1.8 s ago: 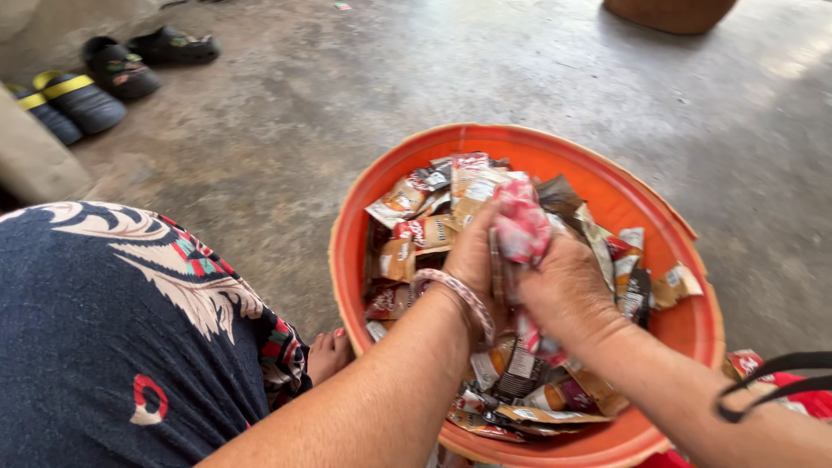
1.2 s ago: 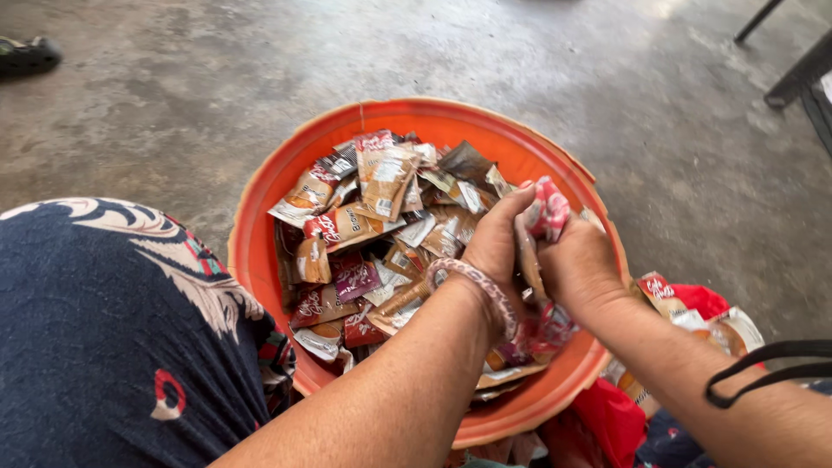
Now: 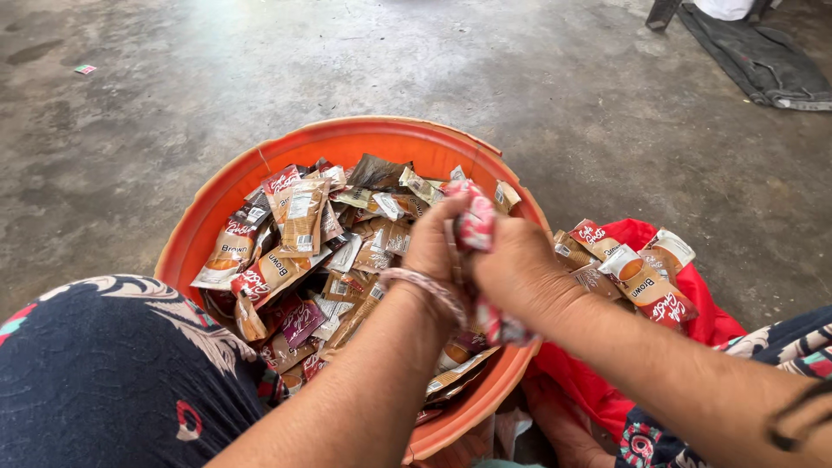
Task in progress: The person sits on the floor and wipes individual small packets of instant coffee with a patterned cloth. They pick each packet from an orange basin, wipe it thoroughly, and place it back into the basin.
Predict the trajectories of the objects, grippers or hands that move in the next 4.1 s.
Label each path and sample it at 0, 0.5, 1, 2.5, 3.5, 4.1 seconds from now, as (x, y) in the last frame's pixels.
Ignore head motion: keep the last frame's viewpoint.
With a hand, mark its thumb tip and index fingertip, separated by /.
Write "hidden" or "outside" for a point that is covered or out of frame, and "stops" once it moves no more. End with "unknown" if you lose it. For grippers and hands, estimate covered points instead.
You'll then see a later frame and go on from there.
pink floral cloth: (476, 231) (400, 238) (364, 238) (395, 238) (325, 244) (419, 184)
brown coffee packet: (455, 250) hidden hidden (352, 276) hidden (372, 246)
left hand: (465, 198)/(487, 213) (378, 183)/(411, 194) (333, 210)/(365, 217) (338, 219)/(374, 218) (279, 190)/(334, 193) (311, 173)/(383, 194)
right hand: (468, 249)/(470, 236) (403, 257)/(398, 248) (364, 267)/(365, 257) (390, 250)/(390, 247) (338, 277)/(332, 265) (416, 197)/(417, 192)

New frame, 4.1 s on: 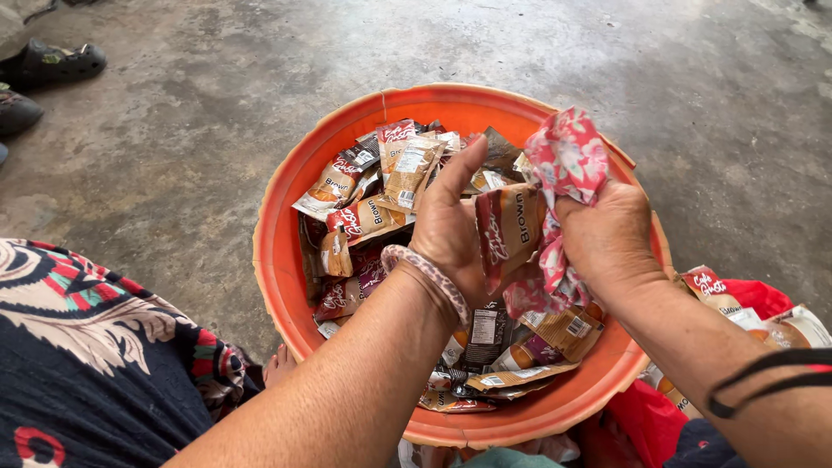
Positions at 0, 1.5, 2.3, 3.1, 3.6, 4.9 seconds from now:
pink floral cloth: (564, 182) (565, 151) (583, 144) (560, 163) (572, 201) (632, 207)
brown coffee packet: (511, 234) (508, 207) (517, 195) (496, 212) (526, 244) (545, 202)
left hand: (476, 140)/(540, 183) (446, 112)/(532, 165) (447, 82)/(554, 138) (447, 109)/(532, 163) (531, 179)/(564, 182) (505, 163)/(495, 162)
right hand: (557, 195)/(557, 190) (557, 174)/(557, 167) (569, 170)/(566, 156) (561, 186)/(555, 174) (583, 184)/(568, 178) (635, 170)/(624, 165)

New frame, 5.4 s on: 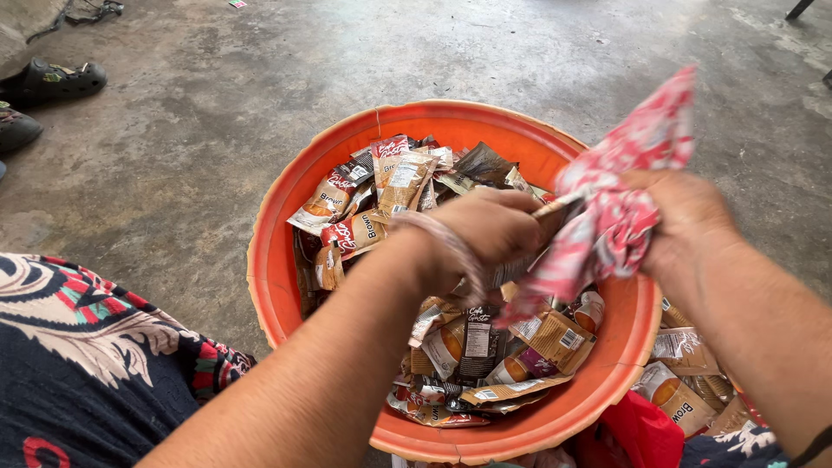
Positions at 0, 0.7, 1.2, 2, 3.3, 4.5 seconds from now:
pink floral cloth: (614, 202) (547, 191) (453, 238) (467, 245) (525, 216) (472, 248)
brown coffee packet: (553, 211) (496, 256) hidden hidden (473, 251) hidden
left hand: (533, 241)/(557, 235) (487, 170)/(540, 205) (413, 158)/(488, 175) (403, 169)/(494, 183) (437, 156)/(533, 195) (463, 175)/(496, 184)
right hand: (620, 175)/(612, 171) (539, 206)/(536, 207) (470, 269)/(462, 242) (460, 278)/(444, 266) (529, 238)/(522, 223) (492, 262)/(468, 237)

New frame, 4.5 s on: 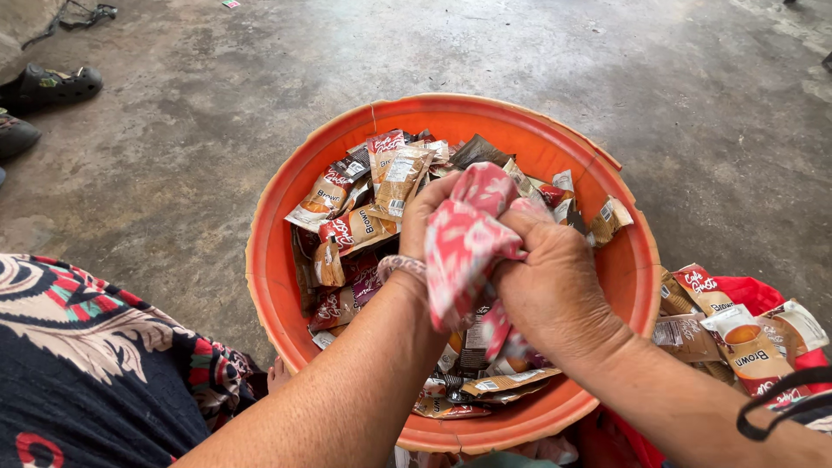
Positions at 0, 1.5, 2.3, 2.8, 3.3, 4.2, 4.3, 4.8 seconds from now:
pink floral cloth: (468, 241) (488, 225) (550, 220) (495, 234) (496, 242) (518, 221) (477, 224) (559, 210)
brown coffee packet: hidden hidden (490, 249) hidden hidden (489, 273) (490, 267) (494, 239)
left hand: (458, 168)/(490, 177) (458, 168)/(513, 196) (478, 173)/(521, 194) (453, 160)/(505, 186) (486, 179)/(508, 182) (492, 192)/(521, 193) (469, 157)/(487, 162) (487, 189)/(516, 190)
right hand: (488, 254)/(463, 230) (509, 236)/(486, 219) (546, 212)/(539, 211) (499, 248)/(490, 233) (502, 234)/(499, 231) (514, 225)/(505, 215) (479, 240)/(465, 226) (560, 193)/(558, 178)

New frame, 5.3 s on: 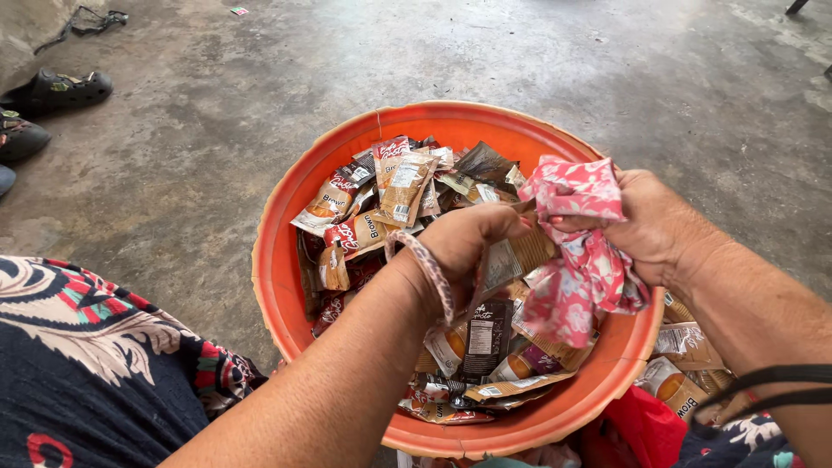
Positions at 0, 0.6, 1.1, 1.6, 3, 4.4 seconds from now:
pink floral cloth: (581, 234) (600, 178) (563, 217) (581, 168) (581, 203) (578, 184)
brown coffee packet: (516, 250) (512, 223) (496, 282) (500, 245) (509, 274) (526, 267)
left hand: (522, 223)/(537, 223) (506, 217)/(513, 206) (528, 224)/(537, 220) (506, 172)/(519, 188) (523, 179)/(524, 198) (530, 186)/(541, 177)
right hand: (554, 218)/(546, 199) (603, 137)/(605, 133) (555, 204)/(550, 189) (573, 134)/(553, 138) (558, 180)/(554, 163) (554, 168)/(553, 159)

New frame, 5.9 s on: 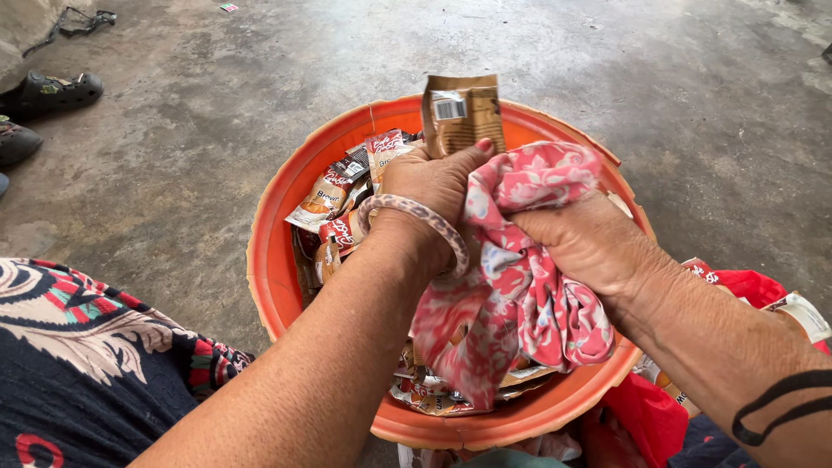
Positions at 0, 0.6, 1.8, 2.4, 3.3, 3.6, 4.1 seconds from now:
pink floral cloth: (520, 260) (536, 253) (575, 146) (486, 268) (505, 255) (589, 169) (539, 207)
brown coffee packet: (464, 130) (476, 155) (436, 176) hidden hidden (466, 222) (486, 240)
left hand: (488, 141)/(486, 139) (504, 149)/(500, 157) (431, 165)/(448, 175) (473, 127)/(508, 163) (481, 198)/(502, 205) (449, 186)/(462, 187) (485, 195)/(501, 188)
right hand: (500, 213)/(487, 193) (532, 180)/(530, 166) (599, 100)/(580, 107) (503, 248)/(491, 237) (511, 252)/(501, 226) (611, 155)/(598, 130) (539, 203)/(526, 186)

